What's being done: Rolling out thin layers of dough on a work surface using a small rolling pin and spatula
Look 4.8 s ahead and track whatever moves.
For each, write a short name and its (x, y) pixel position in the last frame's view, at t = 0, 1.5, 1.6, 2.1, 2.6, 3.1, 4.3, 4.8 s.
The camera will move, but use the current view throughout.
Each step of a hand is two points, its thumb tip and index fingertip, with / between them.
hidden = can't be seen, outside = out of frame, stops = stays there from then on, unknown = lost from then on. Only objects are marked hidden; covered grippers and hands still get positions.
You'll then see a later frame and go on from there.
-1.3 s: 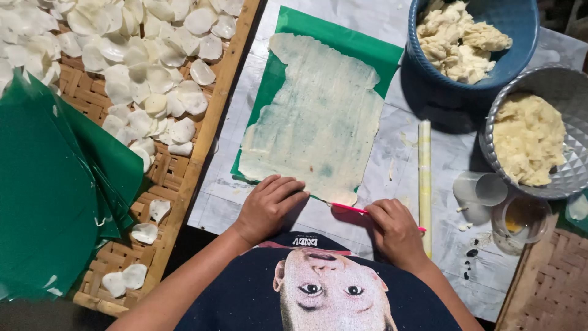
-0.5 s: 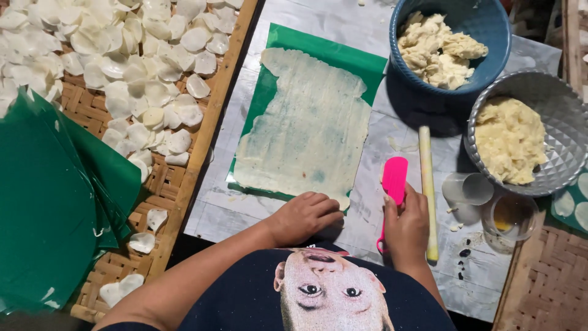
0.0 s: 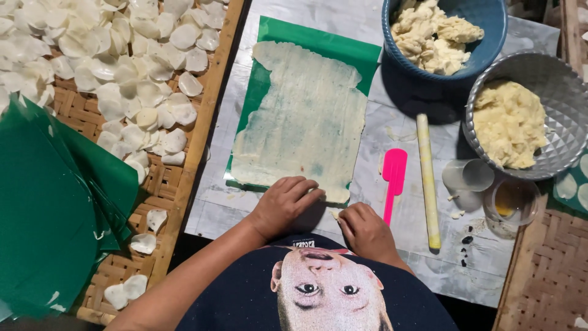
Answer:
pink spatula: (392, 188) (392, 188) (392, 188) (392, 188) (419, 181) (437, 195) stops
thin pale yellow rolling pin: (428, 182) (341, 184) (344, 173) (340, 184) (339, 183) (333, 187) (337, 182) (335, 171)
left hand: (317, 196)/(322, 191) (320, 166)/(321, 138) (324, 152)/(321, 125) (315, 184)/(320, 150) (315, 175)/(321, 168) (316, 186)/(319, 157) (326, 168)/(316, 133) (313, 169)/(320, 151)
right hand: (339, 220)/(339, 217) (357, 186)/(364, 164) (362, 165)/(374, 143) (367, 192)/(370, 168) (411, 212)/(428, 197) (359, 185)/(368, 162) (356, 170)/(374, 143) (359, 187)/(356, 171)

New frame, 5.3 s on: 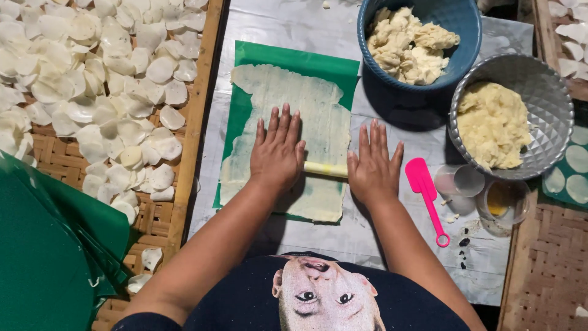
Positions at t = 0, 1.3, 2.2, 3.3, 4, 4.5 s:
thin pale yellow rolling pin: (324, 169) (335, 226) (351, 277) (321, 223) (318, 239) (312, 237)
green plastic sheet with thin rolled dough: (288, 133) (288, 133) (298, 203) (286, 190) stops
tiny dough scrap: hidden hidden hidden (342, 202) (352, 215) (353, 185)
left hand: (305, 141)/(297, 113) (310, 239)/(326, 226) (305, 289)/(330, 271) (293, 219)/(301, 210) (291, 234)/(289, 224) (291, 235)/(289, 225)
right hand: (351, 154)/(364, 128) (367, 240)/(358, 224) (386, 293)/(382, 275) (345, 210)/(349, 205) (355, 222)/(352, 213) (354, 191)/(353, 184)

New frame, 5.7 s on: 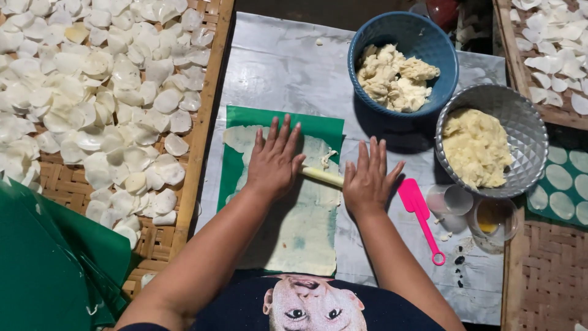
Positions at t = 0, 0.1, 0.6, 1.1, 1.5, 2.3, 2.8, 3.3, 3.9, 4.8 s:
thin pale yellow rolling pin: (321, 176) (323, 167) (323, 182) (322, 186) (325, 152) (322, 153) (317, 221) (430, 234) (418, 223) (418, 223)
green plastic sheet with thin rolled dough: (283, 193) (283, 193) (283, 193) (283, 193) (283, 193) (283, 193) (286, 204) (295, 209) (289, 216) (286, 220)
left hand: (305, 154)/(298, 125) (308, 140)/(299, 111) (305, 165)/(296, 138) (287, 175)/(290, 170) (303, 143)/(297, 117) (303, 137)/(295, 112) (251, 284)/(259, 300) (264, 293)/(275, 296) (269, 286)/(276, 297) (217, 218)/(212, 206)
right hand: (349, 162)/(362, 144) (355, 147)/(367, 129) (346, 175)/(358, 150) (351, 197)/(351, 183) (348, 155)/(366, 137) (342, 145)/(361, 126) (345, 223)/(350, 210) (418, 246)/(436, 240) (354, 159)/(354, 157) (429, 105)/(432, 91)

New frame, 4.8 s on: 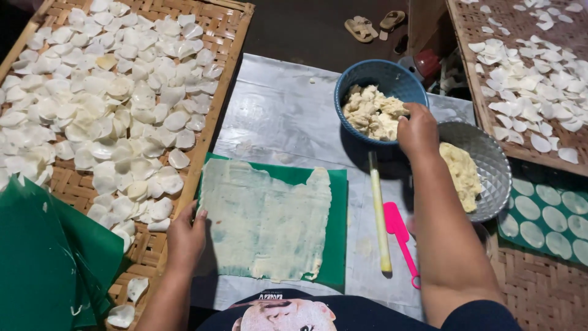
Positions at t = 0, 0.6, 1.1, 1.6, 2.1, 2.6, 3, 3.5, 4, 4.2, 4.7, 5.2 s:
thin pale yellow rolling pin: (379, 211) (379, 211) (379, 211) (379, 211) (379, 211) (372, 207) (374, 208) (334, 236) (328, 240) (324, 245) (325, 238) (331, 256)
green plastic sheet with thin rolled dough: (269, 221) (276, 217) (276, 203) stops
larger lump of pale dough: (397, 109) (401, 99) (342, 209) (308, 244) (339, 231) (325, 242) (338, 243) (330, 237) stops
left hand: (203, 212)/(200, 203) (202, 202)/(205, 192) (263, 223)/(262, 206) (305, 241)/(304, 230) (253, 212)/(253, 200) (288, 234)/(285, 214) (338, 246)/(334, 216) (291, 211)/(291, 187) (303, 223)/(296, 195) (299, 228)/(295, 202) (301, 225)/(296, 198) (299, 238)/(290, 211)
right hand: (401, 120)/(404, 108) (414, 98)/(412, 99) (353, 213)/(353, 205) (310, 243)/(311, 229) (331, 238)/(342, 220) (381, 234)/(383, 223) (378, 236)/(387, 225) (359, 255)/(357, 236) (354, 234)/(368, 213) (351, 244)/(365, 221) (346, 243)/(365, 219) (344, 255)/(362, 228)

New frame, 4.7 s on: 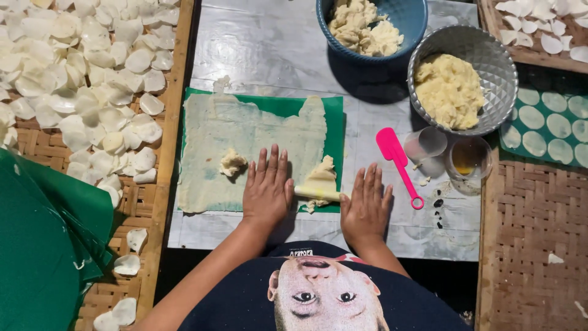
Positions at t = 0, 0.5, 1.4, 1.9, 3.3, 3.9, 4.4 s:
thin pale yellow rolling pin: (322, 194) (324, 205) (326, 210) (322, 231) (330, 184) (330, 192) (326, 200)
left hand: (293, 181)/(284, 152) (291, 195)/(279, 167) (299, 193)/(283, 163) (286, 221)/(290, 213) (310, 168)/(305, 137) (312, 164)/(301, 129) (305, 172)/(301, 140)
right hand: (342, 195)/(361, 169) (341, 208)/(359, 178) (345, 196)/(365, 168) (353, 237)/(350, 222) (357, 173)/(377, 153) (361, 178)/(377, 154) (354, 184)/(372, 159)

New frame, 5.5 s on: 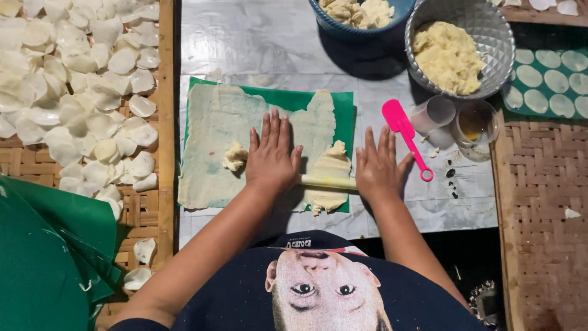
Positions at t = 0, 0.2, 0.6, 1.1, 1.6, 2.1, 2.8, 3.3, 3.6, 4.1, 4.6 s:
thin pale yellow rolling pin: (328, 182) (325, 198) (325, 196) (324, 204) (322, 203) (315, 191) (320, 208) (316, 212) (315, 213) (321, 188) (329, 158)
left hand: (301, 148)/(284, 118) (297, 183)/(291, 149) (296, 181)/(290, 148) (298, 200)/(294, 167) (295, 210)/(294, 177) (267, 192)/(272, 182) (290, 192)/(276, 159) (292, 215)/(284, 180) (270, 213)/(274, 209) (299, 191)/(284, 158) (306, 130)/(295, 101)
right hand: (360, 150)/(370, 130) (360, 185)/(367, 156) (354, 179)/(362, 151) (355, 196)/(365, 170) (351, 199)/(362, 171) (346, 199)/(341, 182) (356, 190)/(359, 163) (348, 207)/(352, 177) (350, 220)/(346, 204) (346, 191)/(365, 163) (356, 135)/(366, 104)

